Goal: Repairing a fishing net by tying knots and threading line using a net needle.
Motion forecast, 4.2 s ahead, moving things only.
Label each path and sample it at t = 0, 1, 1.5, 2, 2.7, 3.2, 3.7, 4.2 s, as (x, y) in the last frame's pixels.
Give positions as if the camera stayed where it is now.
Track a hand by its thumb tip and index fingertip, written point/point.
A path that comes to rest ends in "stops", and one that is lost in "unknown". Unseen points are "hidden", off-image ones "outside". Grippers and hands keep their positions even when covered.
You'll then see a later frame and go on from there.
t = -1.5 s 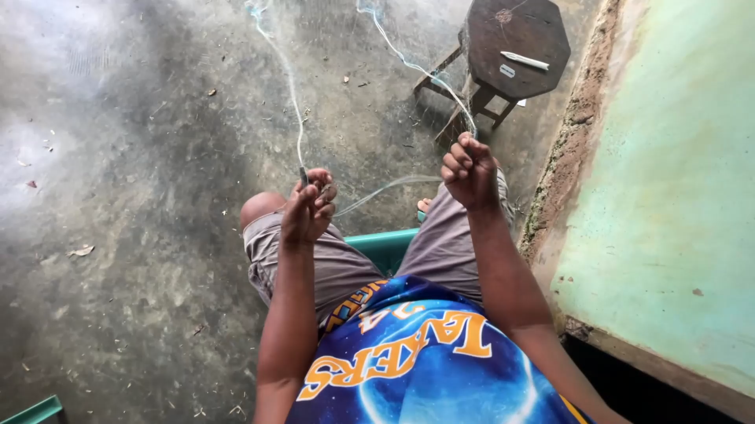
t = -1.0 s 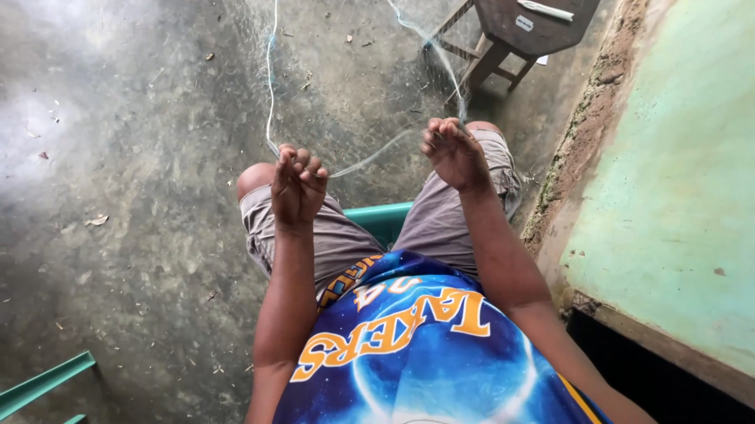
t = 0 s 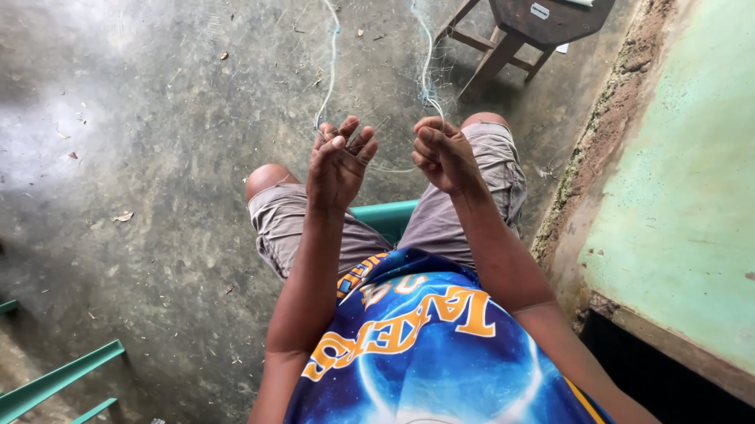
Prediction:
fishing net with pale blue edge cords: (377, 82) (360, 85) (354, 86) (335, 59) (329, 26) (315, 21) outside outside
left hand: (343, 140)/(333, 137) (344, 161)/(321, 161) (354, 155)/(335, 147) (349, 148)/(346, 130) (304, 122)/(310, 118) (287, 131)/(293, 128) (242, 149)/(248, 149) (240, 145)/(249, 142)
right hand: (423, 132)/(416, 126) (398, 139)/(392, 135) (399, 140)/(393, 140) (389, 124)/(382, 122) (368, 105)/(362, 103) (350, 110)/(347, 111) (417, 152)/(411, 149) (509, 46)/(540, 17)

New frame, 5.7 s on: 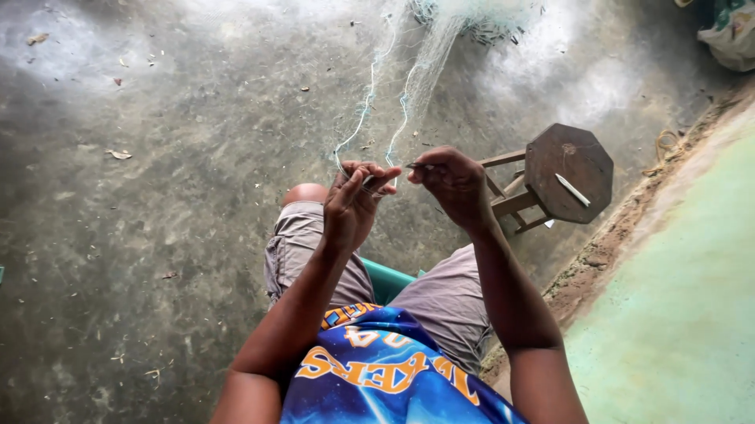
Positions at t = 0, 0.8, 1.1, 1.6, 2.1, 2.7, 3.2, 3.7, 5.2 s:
fishing net with pale blue edge cords: (403, 77) (400, 85) (397, 86) (397, 91) (395, 95) (407, 79) (422, 95) (455, 120) (461, 125)
small metal razor blade: (414, 166) (408, 169) (408, 170) (407, 173) (405, 174) (450, 176) hidden hidden hidden
left hand: (358, 172)/(364, 173) (373, 176)/(377, 177) (375, 177)/(380, 177) (375, 178)/(379, 179) (374, 178)/(379, 178) (360, 172)/(369, 174) (366, 162)/(370, 160) (397, 173)/(400, 174) (425, 174)/(420, 171)
right hand: (412, 172)/(416, 162) (416, 171)/(414, 168) (416, 173)/(416, 170) (414, 175)/(412, 173) (410, 174)/(406, 174) (450, 178)/(452, 175) (513, 214)/(510, 212) (527, 238)/(526, 234) (512, 230)/(511, 225)

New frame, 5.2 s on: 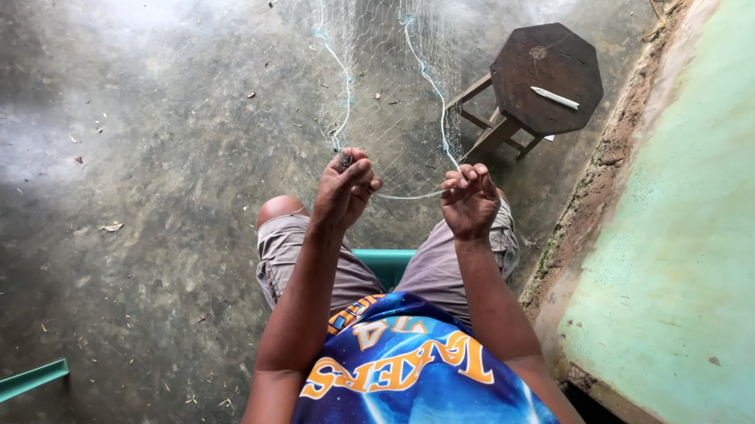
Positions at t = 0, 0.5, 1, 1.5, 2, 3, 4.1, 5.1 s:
fishing net with pale blue edge cords: (387, 88) (388, 86) (359, 92) (324, 111) (308, 113) (294, 128) (296, 131) (296, 125)
small metal razor blade: hidden hidden (438, 154) (372, 169) (356, 178) (328, 186) (325, 189) (383, 164)
left hand: (365, 159)/(361, 156) (376, 171)/(376, 163) (367, 184)/(365, 177) (338, 196)/(334, 190) (321, 196)/(320, 191) (323, 202)/(321, 197) (322, 201)/(318, 197) (306, 200)/(304, 195)
right hand: (486, 176)/(483, 171) (477, 165)/(475, 162) (438, 159)/(436, 157) (372, 175)/(373, 168) (356, 187)/(357, 175) (330, 188)/(330, 183) (327, 193)/(327, 187) (388, 170)/(378, 163)

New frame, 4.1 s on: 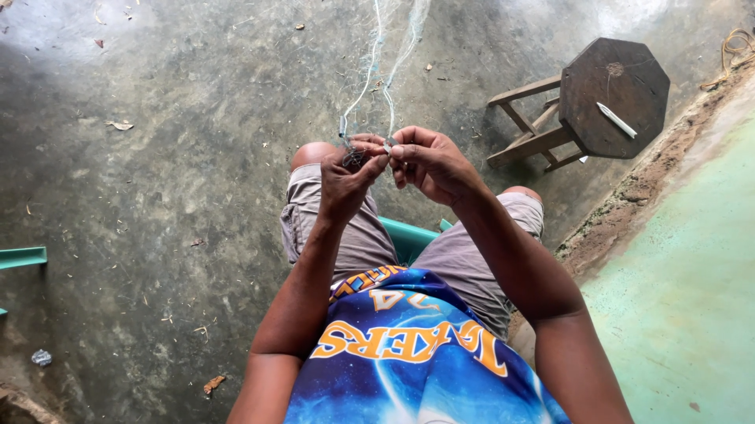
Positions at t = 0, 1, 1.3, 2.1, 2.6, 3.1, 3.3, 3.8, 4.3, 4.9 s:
fishing net with pale blue edge cords: (385, 73) (390, 66) (425, 51) (498, 49) (493, 55) (487, 37) (481, 32) (493, 45) (478, 53) (460, 59)
small metal razor blade: (390, 144) (452, 136) hidden hidden hidden hidden hidden hidden hidden hidden
left hand: (388, 155)/(384, 150) (373, 150)/(373, 144) (403, 145)/(408, 140) (440, 102)/(451, 100) (442, 98)/(445, 107) (439, 89)/(432, 95) (453, 93)/(440, 94) (462, 106)/(457, 100) (461, 113)/(458, 107) (452, 105)/(450, 101)
right hand: (393, 149)/(392, 142) (454, 142)/(447, 133) (473, 130)/(468, 128) (562, 179)/(561, 178) (556, 165)/(555, 164) (555, 135)/(551, 135) (556, 138)/(552, 138) (549, 141)/(545, 140) (542, 138)/(537, 138) (521, 135)/(517, 134)

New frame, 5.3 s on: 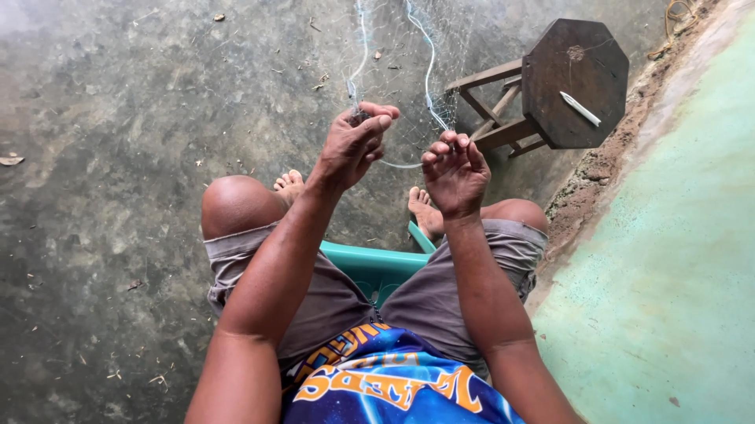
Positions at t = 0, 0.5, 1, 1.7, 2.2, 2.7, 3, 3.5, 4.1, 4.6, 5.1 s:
fishing net with pale blue edge cords: (399, 71) (363, 65) (336, 58) (339, 56) (336, 60) (336, 59) (339, 59) (337, 58) (354, 55) (356, 57) (363, 59)
small metal razor blade: (453, 145) (433, 140) (385, 119) (366, 111) (364, 113) (364, 109) (363, 110) (374, 111) (398, 137) (417, 150) (416, 145)
left hand: (393, 118)/(389, 113) (375, 123)/(369, 119) (355, 118)/(348, 117) (364, 123)/(361, 118) (363, 123)/(360, 118) (365, 123)/(360, 119) (366, 124)/(361, 120) (364, 125)/(360, 119) (362, 127)/(360, 122) (355, 118)/(351, 114) (365, 125)/(366, 121)
right hand: (472, 146)/(465, 146) (440, 138)/(435, 139) (383, 126)/(393, 118) (366, 116)/(372, 112) (366, 116)/(373, 113) (365, 113)/(372, 109) (362, 113)/(370, 111) (369, 117)/(376, 113) (411, 134)/(404, 132) (428, 145)/(421, 144) (429, 144)/(423, 144)

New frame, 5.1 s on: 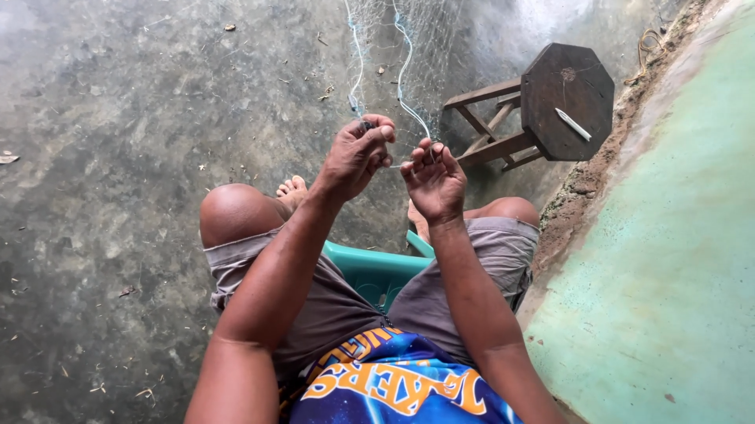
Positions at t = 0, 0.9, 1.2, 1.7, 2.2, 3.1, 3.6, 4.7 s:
fishing net with pale blue edge cords: (389, 68) (367, 60) (356, 64) (349, 69) (350, 75) (345, 81) (342, 80) (380, 52)
small metal razor blade: (433, 151) (401, 117) (386, 119) (383, 121) (383, 120) (388, 118) (388, 119) hidden
left hand: (392, 128)/(391, 125) (392, 136)/(388, 132) (385, 138)/(380, 135) (382, 138)/(379, 135) (382, 137)/(378, 134) (381, 135)/(376, 131) (379, 134)/(376, 129) (389, 122)/(391, 119)
right hand: (444, 150)/(440, 149) (400, 124)/(402, 122) (384, 128)/(389, 123) (383, 133)/(384, 127) (381, 126)/(386, 127) (389, 125)/(392, 127) (389, 125)/(392, 130) (427, 130)/(421, 132)

